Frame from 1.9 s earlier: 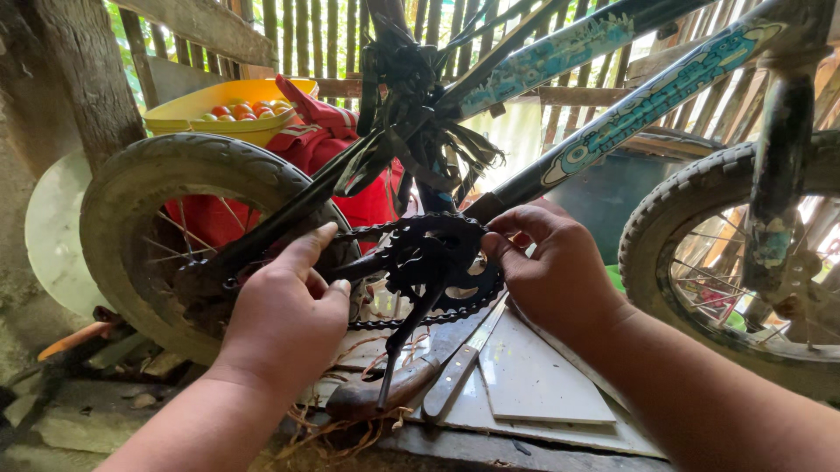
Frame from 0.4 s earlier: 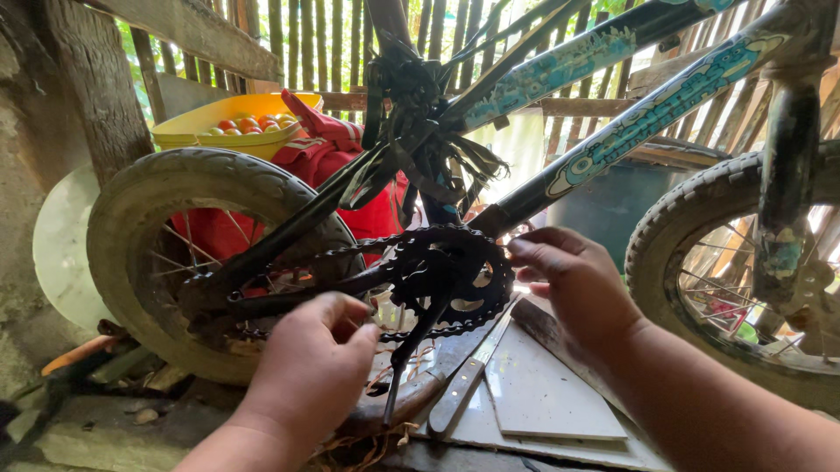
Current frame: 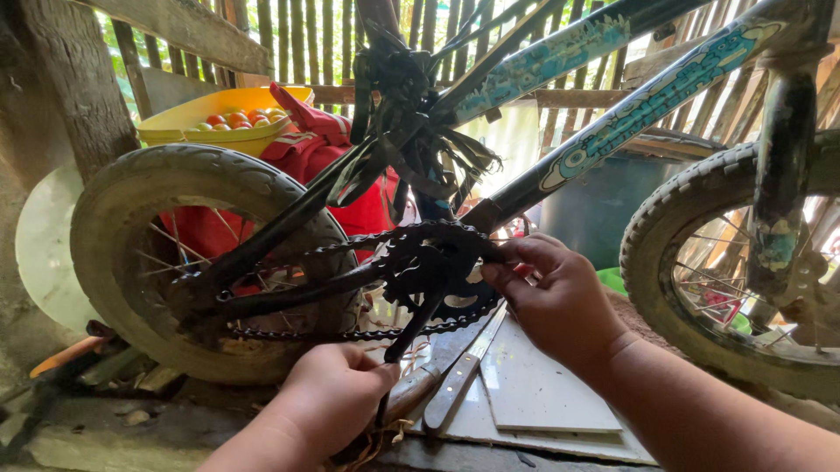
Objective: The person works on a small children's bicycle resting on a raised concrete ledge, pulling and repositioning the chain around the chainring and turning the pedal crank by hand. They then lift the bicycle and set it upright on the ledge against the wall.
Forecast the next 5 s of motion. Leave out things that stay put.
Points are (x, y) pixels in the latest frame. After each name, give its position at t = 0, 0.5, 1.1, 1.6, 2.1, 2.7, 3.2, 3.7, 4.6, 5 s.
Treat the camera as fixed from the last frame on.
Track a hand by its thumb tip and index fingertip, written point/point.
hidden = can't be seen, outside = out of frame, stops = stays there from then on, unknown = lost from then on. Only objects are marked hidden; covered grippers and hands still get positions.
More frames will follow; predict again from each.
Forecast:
left hand: (399, 366)/(390, 388) (398, 370)/(395, 385) (393, 368)/(392, 383) (392, 367)/(395, 381) (269, 281)/(257, 273) (251, 287)/(235, 237) (251, 286)/(236, 239) (250, 284)/(236, 239) (325, 260)/(294, 182) (324, 265)/(291, 186)
right hand: (487, 274)/(482, 268) (489, 276)/(480, 261) (488, 276)/(482, 263) (491, 276)/(481, 259) (491, 276)/(486, 261) (479, 250)/(476, 240) (468, 248)/(468, 239) (461, 242)/(462, 233) (494, 234)/(500, 189) (484, 221)/(484, 189)

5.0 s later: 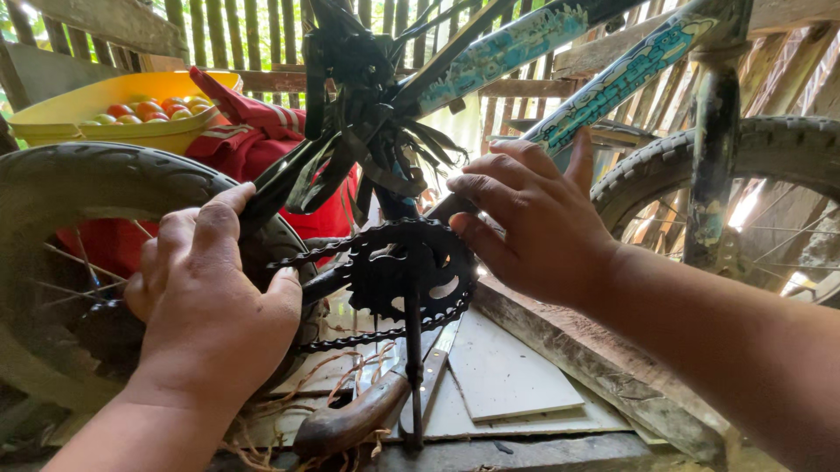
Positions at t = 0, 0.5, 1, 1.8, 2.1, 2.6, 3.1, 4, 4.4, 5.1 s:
small teal and black children's bicycle: (399, 203) (395, 202) (393, 202) (400, 207) (413, 200) stops
left hand: (288, 276)/(242, 189) (287, 287)/(242, 197) (281, 289)/(239, 196) (290, 294)/(244, 197) (305, 285)/(246, 197) (300, 279)/(237, 199) (299, 281)/(234, 199) (297, 275)/(237, 198) stops
right hand: (460, 217)/(456, 184) (460, 215)/(457, 187) (454, 209)/(450, 188) (460, 208)/(458, 191) (469, 206)/(470, 193) (464, 219)/(476, 205) (463, 220)/(476, 200) (463, 221)/(477, 203) (465, 215)/(478, 201) (465, 214)/(471, 201)

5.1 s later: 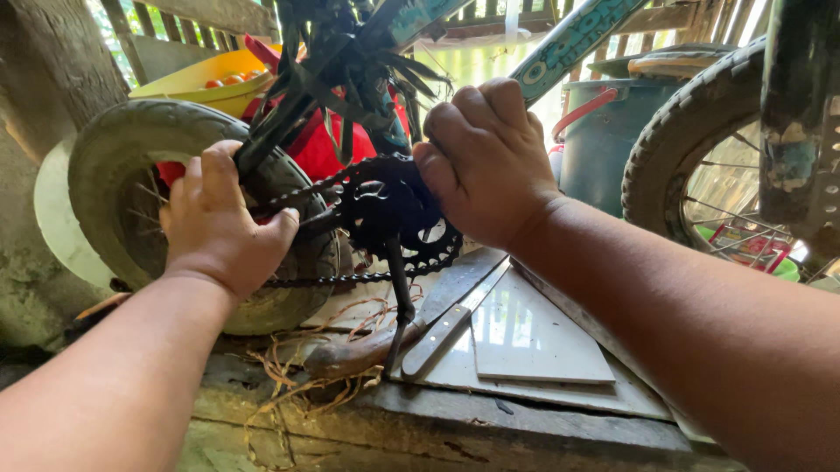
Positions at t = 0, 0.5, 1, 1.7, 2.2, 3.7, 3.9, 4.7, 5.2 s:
small teal and black children's bicycle: (391, 140) (387, 139) (382, 140) (356, 136) (350, 138) (384, 139) stops
machete with curved wooden handle: (409, 328) (409, 328) (409, 328) (409, 328) (409, 328) (409, 328) (409, 328) (415, 334) (428, 338)
left hand: (289, 214)/(237, 144) (292, 213)/(237, 142) (292, 223)/(238, 139) (276, 240)/(214, 134) (261, 245)/(213, 132) (288, 284)/(238, 201) (328, 370)/(292, 291) (337, 375)/(329, 345) (376, 367)/(354, 341)
right hand: (427, 152)/(437, 139) (424, 147)/(430, 140) (439, 148)/(439, 133) (410, 214)/(438, 136) (417, 215)/(428, 165) (428, 232)/(420, 146) (424, 232)/(433, 143) (434, 241)/(431, 152) (434, 243)/(427, 146)

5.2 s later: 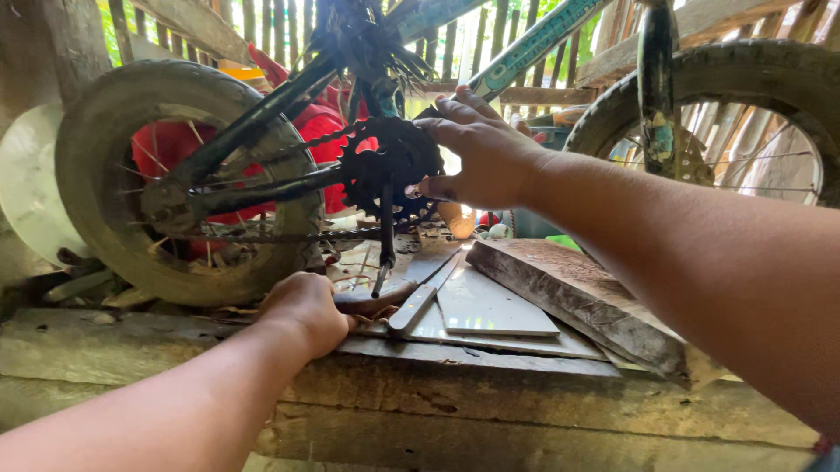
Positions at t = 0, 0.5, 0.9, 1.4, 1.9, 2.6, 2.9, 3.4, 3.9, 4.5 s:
tangled brown twine: (357, 291) (357, 291) (357, 291) (357, 291) (357, 291) (320, 323) (305, 292) (312, 291) (336, 270) (355, 266)
left hand: (351, 326)/(329, 307) (371, 310)/(348, 280) (413, 326)/(401, 310) (412, 318)/(399, 308) (365, 317)/(359, 282) (300, 333)/(288, 325) (291, 290)/(276, 291) (295, 282)/(291, 285) (324, 246)/(316, 250) (367, 267)/(336, 270)

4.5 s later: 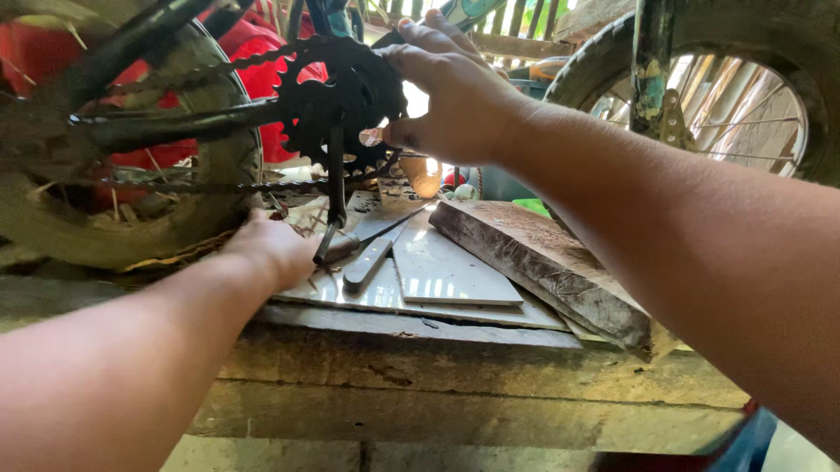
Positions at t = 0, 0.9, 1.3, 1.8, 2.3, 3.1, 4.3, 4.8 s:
small teal and black children's bicycle: (329, 22) (328, 18) (330, 50) (323, 106) (323, 30) (325, 20) (314, 19) (314, 19)
tangled brown twine: (308, 233) (290, 243) (256, 238) stops
left hand: (324, 234)/(287, 237) (291, 247)/(281, 222) (217, 196)/(172, 125) (181, 203)/(113, 106) (180, 171)/(101, 69) (199, 146)/(118, 0) (145, 158)/outside (119, 208)/(16, 34)
right hand: (390, 139)/(384, 59) (384, 136)/(383, 53) (381, 138)/(378, 59) (382, 130)/(410, 90) (367, 137)/(376, 30) (366, 169)/(399, 55) (333, 182)/(380, 50) (313, 244)/(372, 123)

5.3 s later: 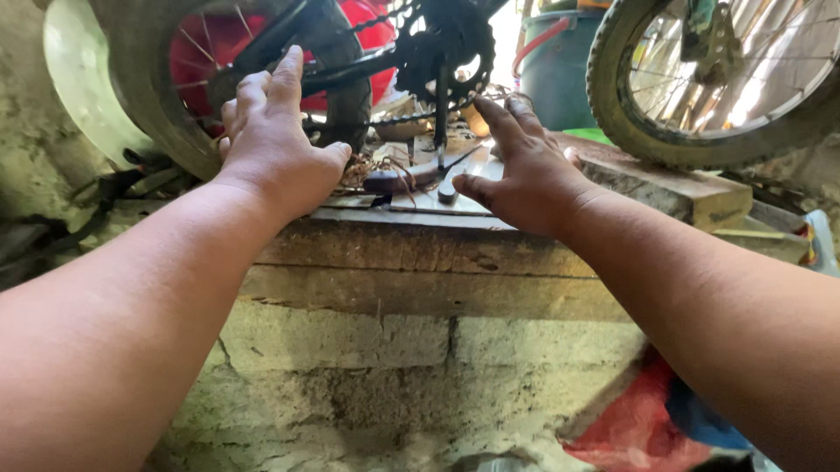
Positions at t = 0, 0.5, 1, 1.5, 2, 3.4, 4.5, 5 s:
small teal and black children's bicycle: (437, 10) (437, 10) (437, 10) (437, 10) (437, 10) outside stops
left hand: (347, 155)/(288, 46) (429, 171)/(383, 69) (504, 220)/(464, 129) (523, 248)/(477, 163) (539, 282)/(486, 197) (329, 124)/(249, 27) (310, 132)/(251, 31) (384, 139)/(328, 22)
right hand: (454, 184)/(483, 97) (525, 185)/(541, 105) (586, 220)/(595, 142) (603, 221)/(604, 160) (548, 222)/(544, 153) (440, 102)/(475, 1) (447, 106)/(468, 4) (471, 121)/(487, 19)

